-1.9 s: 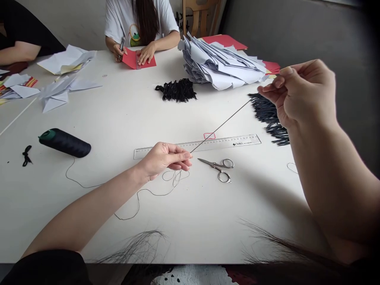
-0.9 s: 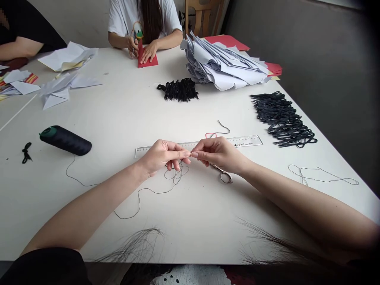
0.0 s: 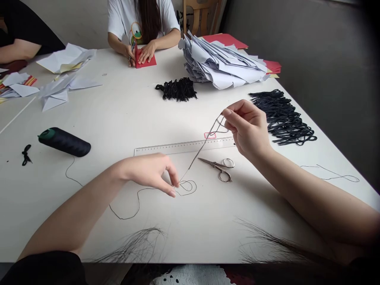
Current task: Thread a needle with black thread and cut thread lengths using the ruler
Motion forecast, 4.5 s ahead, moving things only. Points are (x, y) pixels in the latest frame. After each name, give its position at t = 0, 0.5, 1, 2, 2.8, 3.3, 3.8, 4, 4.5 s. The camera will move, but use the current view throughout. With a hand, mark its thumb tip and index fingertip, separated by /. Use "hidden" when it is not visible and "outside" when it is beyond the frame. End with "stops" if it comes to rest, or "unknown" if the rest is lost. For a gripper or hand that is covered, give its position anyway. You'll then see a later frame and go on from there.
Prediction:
silver scissors: (218, 167) (218, 167) (218, 167) (218, 167) (218, 167) (218, 167) (218, 167) (218, 167) (215, 174)
length of thick black thread: (216, 123) (203, 150) (214, 123) (204, 134) (208, 131) (219, 117) (208, 134) (210, 138) (208, 139)
left hand: (177, 193)/(177, 187) (199, 157)/(198, 149) (194, 160)/(188, 165) (184, 151)/(186, 139) (188, 154)/(185, 155) (190, 161)/(185, 164) (190, 159)/(185, 164) (189, 158)/(185, 163) (190, 161)/(185, 165)
right hand: (222, 110)/(230, 118) (196, 149)/(202, 156) (216, 113)/(224, 119) (209, 130)/(214, 135) (211, 128)/(220, 133) (222, 107)/(231, 114) (215, 124)/(216, 113) (223, 145)/(221, 136) (228, 179)/(220, 174)

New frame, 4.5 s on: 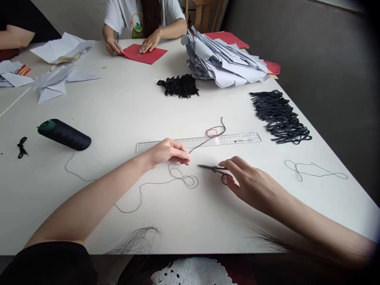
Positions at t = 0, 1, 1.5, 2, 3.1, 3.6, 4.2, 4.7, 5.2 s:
silver scissors: (217, 169) (202, 175) (204, 180) (224, 167) (228, 170) stops
length of thick black thread: (211, 135) (208, 135) (209, 135) (212, 135) (202, 140) (198, 136) (189, 151) (181, 151) (180, 152)
left hand: (193, 156)/(188, 160) (192, 157)/(188, 161) (192, 159)/(188, 162) (195, 155)/(188, 158) (144, 142)/(137, 155) (132, 134)/(127, 143) (145, 149)/(143, 123) (215, 190)/(209, 180) (211, 183)/(206, 187)
right hand: (229, 175)/(221, 170) (200, 186)/(215, 184) (208, 190)/(214, 189) (230, 172)/(228, 170) (245, 135)/(241, 142) (243, 134)/(241, 141) (229, 152)/(226, 155) (210, 186)/(207, 190) (213, 174)/(215, 181)

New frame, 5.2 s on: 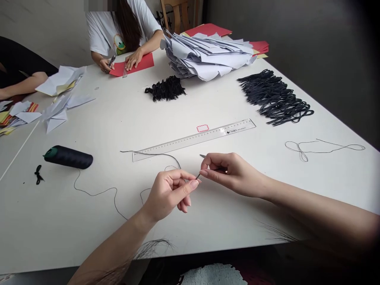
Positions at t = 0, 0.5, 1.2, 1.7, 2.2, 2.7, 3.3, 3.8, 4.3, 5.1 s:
length of thick black thread: (167, 155) (167, 155) (166, 156) (167, 157) (187, 131) (189, 133) (189, 135) (186, 135) (186, 136) (180, 137)
left hand: (199, 181)/(198, 185) (192, 177)/(194, 183) (192, 179)/(191, 184) (185, 170)/(184, 175) (134, 150)/(131, 151) (132, 152)/(130, 153) (131, 151)/(129, 153) (131, 154)/(129, 153) (130, 156)/(130, 155) (133, 153)/(131, 155)
right hand: (200, 172)/(206, 178) (201, 169)/(207, 176) (200, 172)/(207, 177) (204, 163)/(207, 168) (248, 112)/(244, 116) (253, 114)/(247, 116) (238, 130)/(243, 119) (241, 130)/(246, 121) (242, 131)/(246, 122) (206, 138)/(199, 127)

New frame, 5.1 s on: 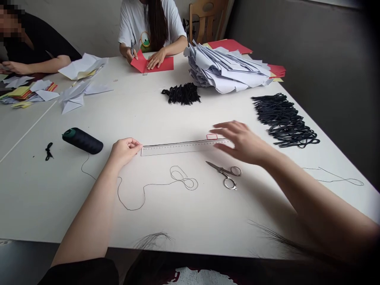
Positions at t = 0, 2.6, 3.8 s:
length of thick black thread: (196, 141) (191, 136) (180, 117)
left hand: (143, 147)/(140, 148) (145, 142)/(132, 132) (137, 130)/(131, 118)
right hand: (215, 145)/(210, 134) (249, 231)/(227, 227) (219, 125)/(228, 113)

